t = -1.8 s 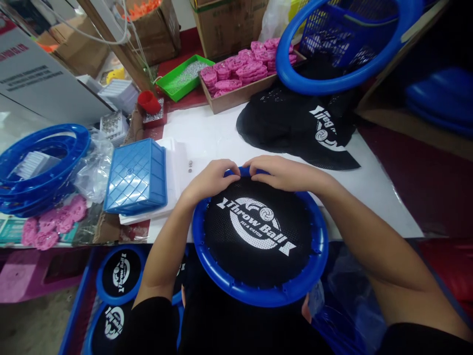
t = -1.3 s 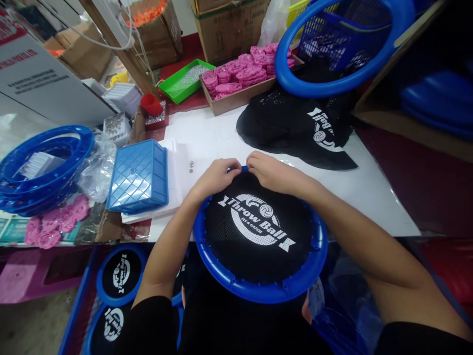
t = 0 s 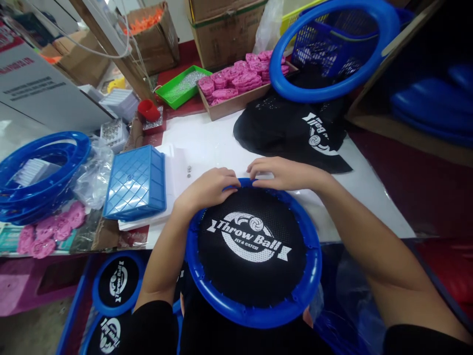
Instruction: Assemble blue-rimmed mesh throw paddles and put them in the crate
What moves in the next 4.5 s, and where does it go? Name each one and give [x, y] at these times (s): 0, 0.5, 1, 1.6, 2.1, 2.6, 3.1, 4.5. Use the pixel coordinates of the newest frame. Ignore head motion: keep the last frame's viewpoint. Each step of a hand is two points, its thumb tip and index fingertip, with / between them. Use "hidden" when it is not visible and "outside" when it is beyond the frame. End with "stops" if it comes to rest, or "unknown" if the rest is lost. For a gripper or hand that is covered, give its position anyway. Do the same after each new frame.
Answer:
blue paddle rim with black Throw Ball mesh: [253, 249] [253, 249] [255, 251] [252, 267] [253, 261] [253, 259] [254, 262] [248, 230]
left hand: [234, 189]/[238, 192] [240, 186]/[242, 189] [239, 194]/[247, 189] [234, 203]/[235, 208] [238, 197]/[242, 200] [239, 193]/[239, 197] [237, 194]/[236, 197] [300, 177]/[294, 167]
right hand: [253, 184]/[251, 185] [249, 186]/[247, 191] [251, 185]/[255, 188] [252, 192]/[255, 194] [247, 201]/[249, 201] [247, 190]/[246, 194] [247, 190]/[245, 193] [268, 153]/[260, 145]

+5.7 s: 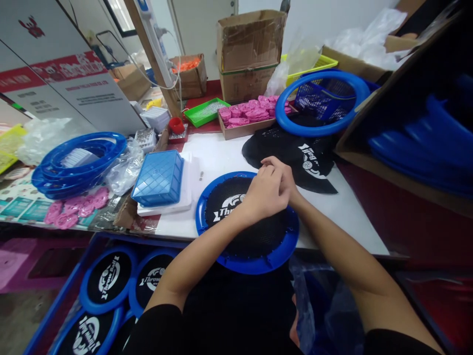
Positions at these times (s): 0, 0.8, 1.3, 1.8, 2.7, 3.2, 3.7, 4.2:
blue paddle rim with black Throw Ball mesh: [247, 223] [247, 223] [247, 223] [247, 223] [247, 223] [247, 223] [245, 215] [239, 206]
blue plastic cover ring: [322, 104] [322, 104] [322, 104] [322, 104] [312, 101] [226, 102] [261, 81] [245, 101]
left hand: [285, 186]/[282, 181] [292, 186]/[291, 184] [300, 192]/[296, 192] [186, 263]/[185, 277] unknown
right hand: [264, 174]/[261, 165] [270, 165]/[267, 161] [272, 162]/[267, 160] [299, 141]/[298, 130] [306, 140]/[299, 132] [254, 157]/[247, 146] [294, 133]/[275, 123] [285, 138]/[269, 131]

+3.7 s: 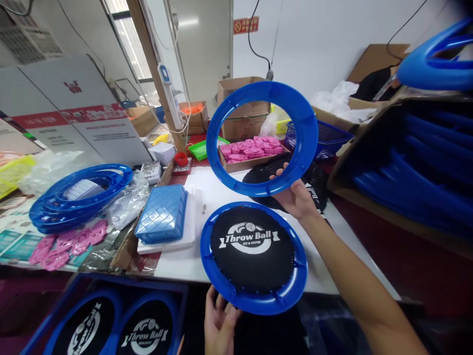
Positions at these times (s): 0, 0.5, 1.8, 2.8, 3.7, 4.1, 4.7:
blue paddle rim with black Throw Ball mesh: [253, 256] [247, 246] [257, 271] [246, 263] [249, 268] [259, 265] [261, 256]
blue plastic cover ring: [262, 139] [251, 152] [232, 257] [224, 274] [223, 287] [236, 277] [255, 254]
left hand: [233, 303]/[217, 280] [225, 279]/[209, 262] [278, 307]/[261, 255] [266, 317]/[249, 255] [261, 309]/[248, 252] [265, 322]/[258, 276] [266, 324]/[267, 296]
right hand: [293, 179]/[275, 167] [285, 182]/[270, 173] [295, 285]/[271, 251] [276, 319]/[256, 289] [272, 310]/[247, 283] [283, 322]/[253, 293] [276, 322]/[263, 304]

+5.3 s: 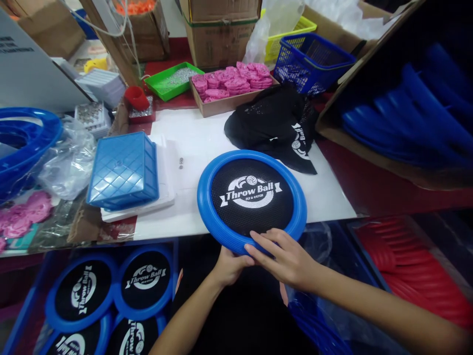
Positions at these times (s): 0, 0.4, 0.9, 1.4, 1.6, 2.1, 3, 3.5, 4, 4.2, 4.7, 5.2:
blue paddle rim with black Throw Ball mesh: [252, 201] [250, 204] [246, 217] [248, 211] [250, 224] [248, 244] [248, 274] [248, 266] [267, 275] [261, 273] [265, 235] [261, 219]
blue plastic cover ring: [252, 199] [250, 203] [246, 216] [248, 210] [250, 223] [249, 240] [248, 269] [249, 262] [267, 271] [261, 271] [265, 233] [261, 218]
left hand: [255, 261]/[251, 237] [243, 240]/[242, 240] [224, 252]/[215, 235] [233, 251]/[223, 232] [228, 258]/[219, 237] [213, 269]/[207, 253] [223, 294]/[228, 253] [221, 274]/[210, 248] [238, 277]/[224, 257] [232, 270]/[223, 257] [199, 245]/[200, 220] [204, 201]/[215, 197]
right hand: [262, 256]/[248, 247] [258, 264]/[244, 255] [283, 252]/[277, 234] [289, 244]/[280, 231] [301, 236]/[290, 228] [302, 245]/[307, 225] [279, 296]/[267, 266] [287, 280]/[275, 248] [307, 308]/[288, 263] [299, 300]/[280, 255] [338, 227]/[318, 210] [298, 190]/[301, 168]

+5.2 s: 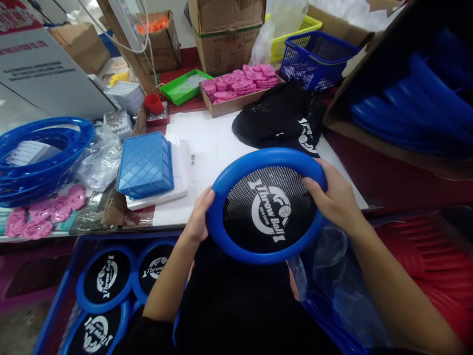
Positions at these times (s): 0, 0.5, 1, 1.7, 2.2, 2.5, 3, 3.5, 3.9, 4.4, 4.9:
blue paddle rim with black Throw Ball mesh: [267, 205] [271, 180] [292, 193] [288, 195] [284, 200] [282, 198] [280, 198] [283, 200] [279, 197] [266, 195] [266, 193]
blue plastic cover ring: [267, 204] [271, 178] [294, 177] [292, 188] [286, 192] [284, 190] [282, 191] [284, 193] [280, 192] [266, 192] [266, 191]
left hand: [214, 187]/[224, 186] [216, 175]/[233, 169] [275, 198]/[258, 174] [285, 217]/[250, 176] [281, 223]/[246, 177] [283, 227]/[245, 176] [276, 226]/[244, 180] [276, 226]/[253, 194] [256, 221]/[243, 199] [238, 228]/[230, 215] [238, 232]/[232, 220]
right hand: [303, 177]/[306, 158] [250, 222]/[245, 201] [327, 210]/[311, 185] [357, 239]/[343, 213] [358, 244]/[341, 214] [357, 245]/[337, 216] [356, 247]/[334, 219] [356, 250]/[332, 224] [323, 250]/[302, 228] [278, 248]/[269, 240] [283, 254]/[266, 241]

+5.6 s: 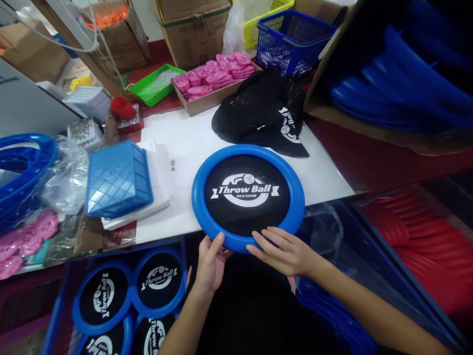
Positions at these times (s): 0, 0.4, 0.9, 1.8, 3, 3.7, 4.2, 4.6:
blue paddle rim with black Throw Ball mesh: [248, 199] [238, 201] [239, 195] [241, 197] hidden [242, 266] [242, 271] [242, 273]
blue plastic cover ring: [248, 197] [238, 200] [239, 194] [241, 196] hidden [242, 257] [243, 261] [242, 263]
right hand: [264, 251]/[249, 246] [261, 251]/[246, 250] [272, 234]/[274, 221] [282, 227]/[278, 218] [323, 255]/[320, 217] [274, 283]/[253, 245] [281, 304]/[248, 250] [275, 303]/[247, 254]

